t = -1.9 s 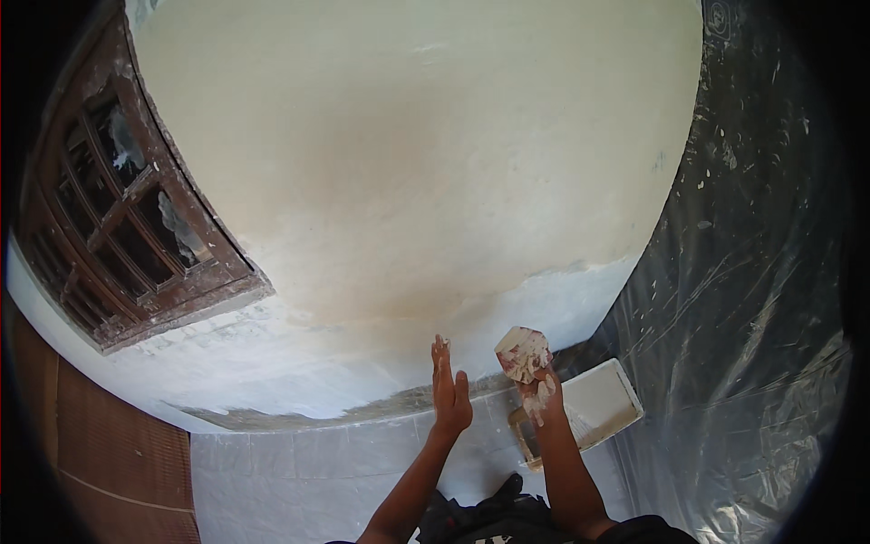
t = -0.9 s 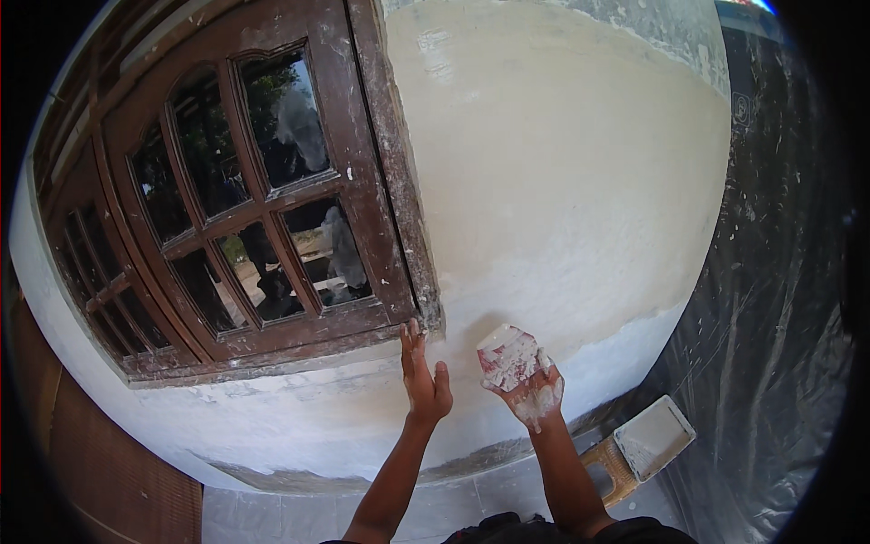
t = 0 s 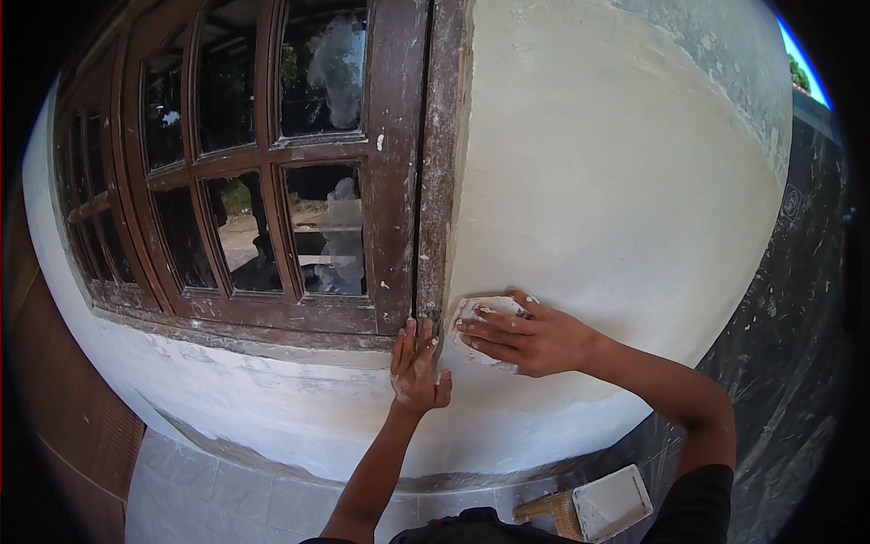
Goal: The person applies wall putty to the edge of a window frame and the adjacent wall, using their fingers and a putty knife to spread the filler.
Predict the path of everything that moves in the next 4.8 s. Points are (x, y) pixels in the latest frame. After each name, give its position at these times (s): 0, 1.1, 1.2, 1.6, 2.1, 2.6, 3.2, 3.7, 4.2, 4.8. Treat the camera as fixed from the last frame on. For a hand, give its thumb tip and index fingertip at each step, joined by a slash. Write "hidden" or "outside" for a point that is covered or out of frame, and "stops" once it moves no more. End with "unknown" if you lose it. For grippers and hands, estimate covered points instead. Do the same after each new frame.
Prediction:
putty-covered flat hexagonal spreader: (489, 328) (489, 318) (490, 318) (488, 319) (487, 318) (484, 318) (484, 326) (476, 370) (461, 379) (471, 363)
left hand: (444, 366)/(431, 335) (442, 364)/(433, 336) (442, 364)/(433, 336) (443, 362)/(434, 335) (444, 362)/(435, 334) (444, 362)/(433, 335) (438, 367)/(425, 338) (397, 367)/(392, 335) (402, 374)/(404, 342) (402, 375)/(406, 347)
right hand: (506, 362)/(468, 338) (494, 339)/(468, 326) (499, 337)/(470, 325) (503, 345)/(471, 329) (500, 341)/(469, 328) (497, 349)/(470, 328) (474, 373)/(467, 331) (449, 390)/(474, 358) (435, 394)/(458, 365) (443, 380)/(469, 351)

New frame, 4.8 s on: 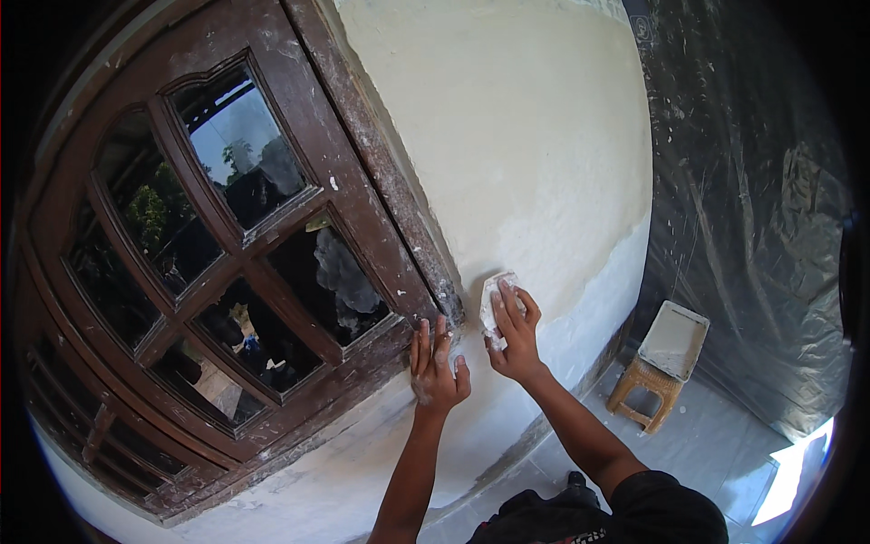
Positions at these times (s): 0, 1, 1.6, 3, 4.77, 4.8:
putty-covered flat hexagonal spreader: (498, 306) (492, 267) (503, 297) (480, 306) (648, 352) (652, 355)
left hand: (456, 355)/(445, 331) (458, 361)/(449, 338) (455, 360)/(447, 340) (455, 357)/(448, 338) (619, 367)/(607, 350) (623, 367)/(611, 351)
right hand: (487, 337)/(490, 298) (483, 298)/(491, 257) (493, 328)/(497, 286) (471, 341)/(468, 304) (655, 351)/(648, 344) (659, 354)/(652, 347)

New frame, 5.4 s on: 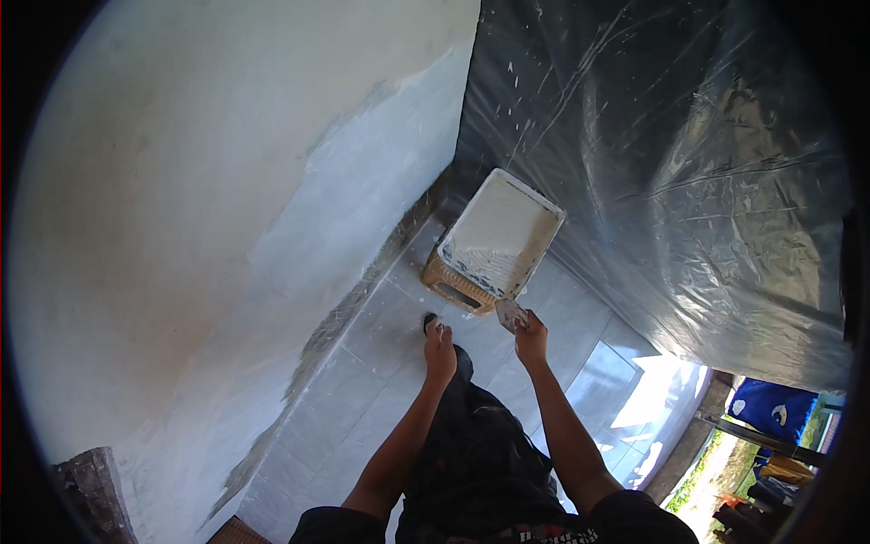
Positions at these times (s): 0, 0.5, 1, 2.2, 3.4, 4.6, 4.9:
putty-covered flat hexagonal spreader: (511, 316) (512, 274) (490, 277) (497, 275) (448, 282) (78, 408) (60, 387)
left hand: (446, 328)/(439, 318) (456, 298)/(451, 296) (464, 290)/(464, 295) (460, 287)/(460, 297) (386, 322)/(399, 310) (125, 441)/(97, 449) (120, 418)/(86, 427)
right hand: (516, 322)/(517, 313) (520, 274)/(517, 262) (498, 274)/(496, 263) (499, 276)/(495, 266) (474, 300)/(449, 258) (119, 412)/(73, 418) (93, 394)/(57, 406)

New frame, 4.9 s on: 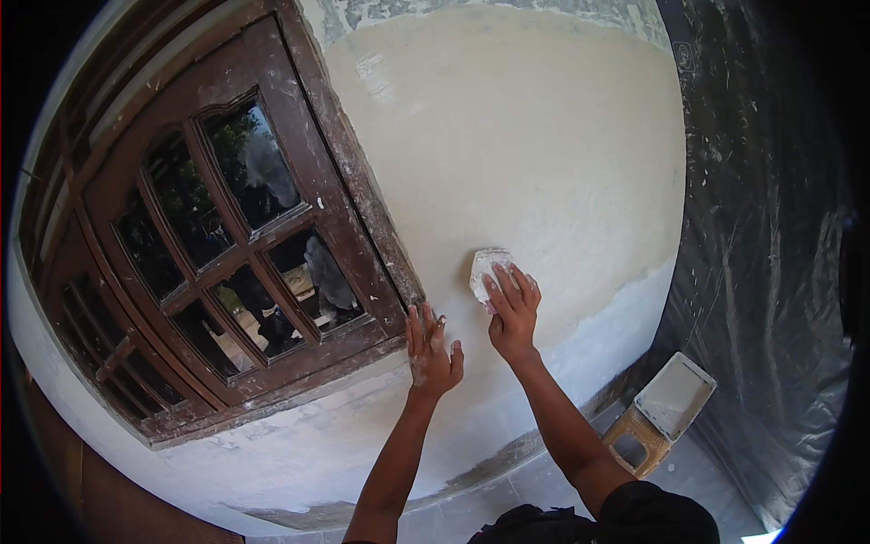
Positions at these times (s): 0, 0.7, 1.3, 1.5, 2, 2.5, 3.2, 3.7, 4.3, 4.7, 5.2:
putty-covered flat hexagonal spreader: (491, 276) (484, 264) (469, 286) (468, 320) (478, 325) (476, 326) (491, 306) (487, 308) (517, 265) (489, 324) (456, 350)
left hand: (454, 341)/(440, 315) (452, 343)/(439, 320) (451, 343)/(433, 315) (444, 342)/(425, 314) (454, 349)/(432, 317) (454, 350)/(430, 319) (445, 351)/(424, 322) (439, 354)/(417, 323) stops
right hand: (497, 302)/(484, 277) (487, 298)/(472, 273) (468, 313)/(459, 288) (469, 342)/(460, 320) (479, 345)/(472, 322) (476, 345)/(471, 322) (485, 333)/(483, 305) (482, 335)/(481, 309) (505, 298)/(506, 267) (487, 343)/(485, 318) (457, 371)/(451, 351)

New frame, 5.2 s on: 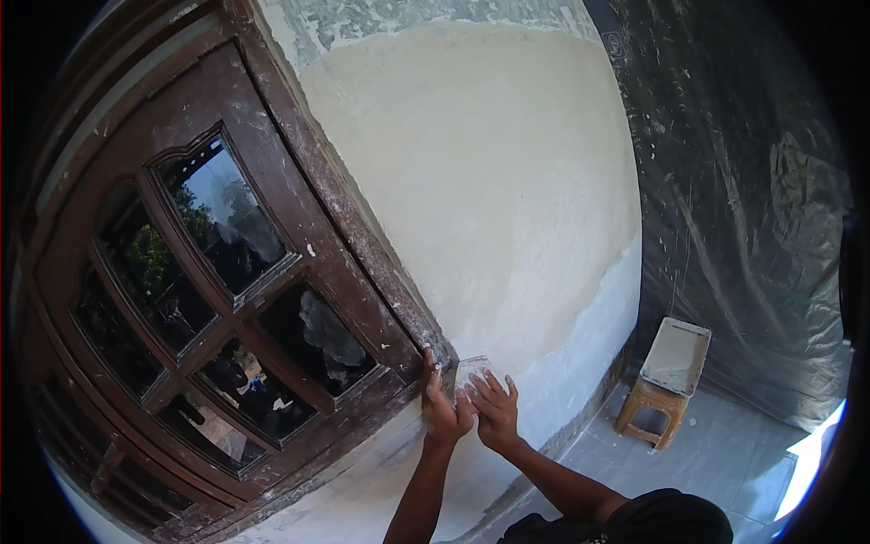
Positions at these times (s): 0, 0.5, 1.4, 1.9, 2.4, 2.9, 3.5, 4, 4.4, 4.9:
putty-covered flat hexagonal spreader: (473, 379) (473, 358) (505, 286) (504, 308) (521, 375) (633, 390) (703, 339) (719, 324) (709, 332) (684, 367)
left hand: (457, 389)/(433, 365) (455, 391)/(429, 368) (453, 393)/(430, 369) (449, 397)/(418, 373) (488, 424)/(461, 416) (583, 450)/(578, 451) (678, 389)/(684, 393) (707, 363)/(708, 367) (693, 369)/(697, 377) (677, 399)/(662, 407)
right hand: (479, 400)/(469, 381) (475, 380)/(464, 361) (502, 317)/(501, 292) (504, 342)/(493, 319) (534, 394)/(525, 379) (640, 395)/(634, 383) (711, 343)/(702, 331) (727, 325)/(719, 318) (714, 332)/(708, 328) (691, 365)/(684, 361)

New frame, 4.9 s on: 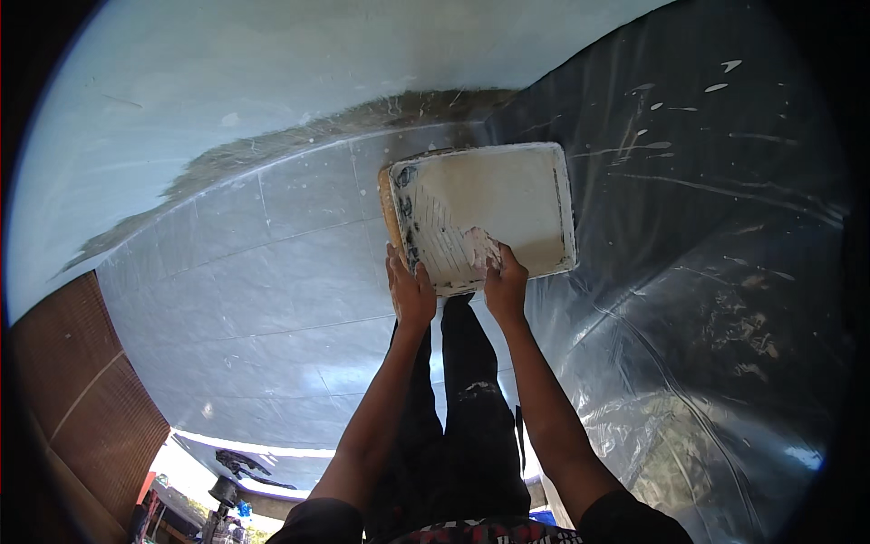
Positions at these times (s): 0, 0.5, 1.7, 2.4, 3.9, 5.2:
putty-covered flat hexagonal spreader: (481, 249) (470, 238) (427, 231) (469, 270) (442, 219) (453, 228)
right hand: (491, 263)/(493, 243) (472, 249)/(468, 222) (436, 255)/(428, 228) (473, 288)/(469, 265) (446, 247)/(444, 220) (455, 260)/(457, 227)

